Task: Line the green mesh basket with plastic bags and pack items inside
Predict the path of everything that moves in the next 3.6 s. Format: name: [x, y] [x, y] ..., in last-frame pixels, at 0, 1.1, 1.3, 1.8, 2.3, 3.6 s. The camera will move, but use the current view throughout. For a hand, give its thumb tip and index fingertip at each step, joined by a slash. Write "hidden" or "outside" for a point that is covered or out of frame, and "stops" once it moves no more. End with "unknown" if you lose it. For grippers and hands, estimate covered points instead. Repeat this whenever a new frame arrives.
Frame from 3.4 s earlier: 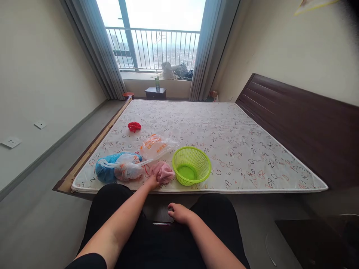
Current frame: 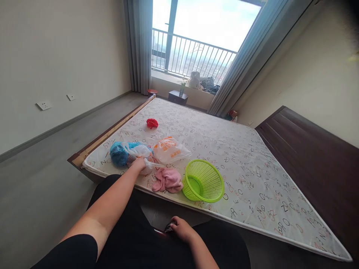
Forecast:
white plastic bag with orange print: hidden [174, 203] [183, 220] [193, 236] [206, 217] [182, 205]
right hand: [172, 226]/[169, 223] [191, 195]/[198, 182] [197, 201]/[199, 194] [204, 213]/[202, 212] [236, 215]/[234, 221] [224, 215]/[226, 206]

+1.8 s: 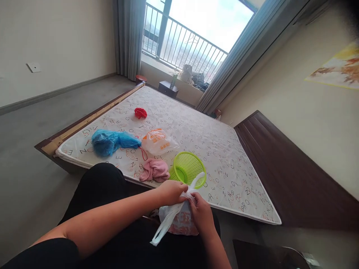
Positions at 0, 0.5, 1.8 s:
white plastic bag with orange print: [179, 217] [191, 200] [170, 192]
left hand: [186, 200]/[185, 193] [179, 172]/[178, 173] [169, 156]/[166, 161]
right hand: [189, 198]/[188, 197] [216, 197]/[214, 203] [206, 198]/[208, 191]

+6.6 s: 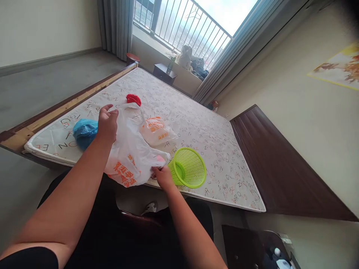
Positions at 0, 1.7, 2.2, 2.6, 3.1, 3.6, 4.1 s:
white plastic bag with orange print: [129, 153] [143, 150] stops
blue plastic bag with red drawstring: hidden [98, 132] [82, 106] [161, 179] [187, 197] [183, 210] [166, 183]
left hand: [116, 111]/[112, 106] [104, 139]/[92, 134] [68, 108]/[79, 99] unknown
right hand: [152, 166]/[151, 166] [158, 202]/[155, 200] [157, 202]/[154, 200] [186, 184]/[189, 168] [200, 193]/[200, 189] [203, 187]/[201, 187] [208, 186]/[204, 187]

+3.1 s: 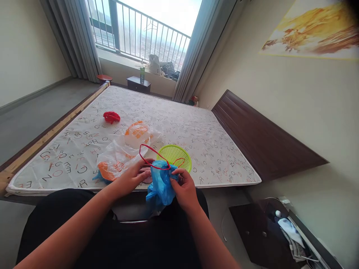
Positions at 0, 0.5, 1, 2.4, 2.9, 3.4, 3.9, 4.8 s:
blue plastic bag with red drawstring: [161, 185] [159, 196] [143, 180] [153, 192] [151, 190] [151, 186] [151, 186] [148, 196]
left hand: [152, 173]/[156, 164] [165, 173]/[161, 173] [146, 164]/[147, 162] [161, 172]/[162, 173] [161, 170]/[160, 172] [160, 164]/[157, 169] [161, 167]/[166, 166] [161, 173]/[161, 174]
right hand: [170, 178]/[172, 175] [173, 173]/[174, 174] [177, 170]/[176, 173] [169, 167]/[174, 166] [166, 171]/[165, 170] [169, 167]/[168, 170] [169, 167]/[167, 169] [171, 171]/[170, 171]

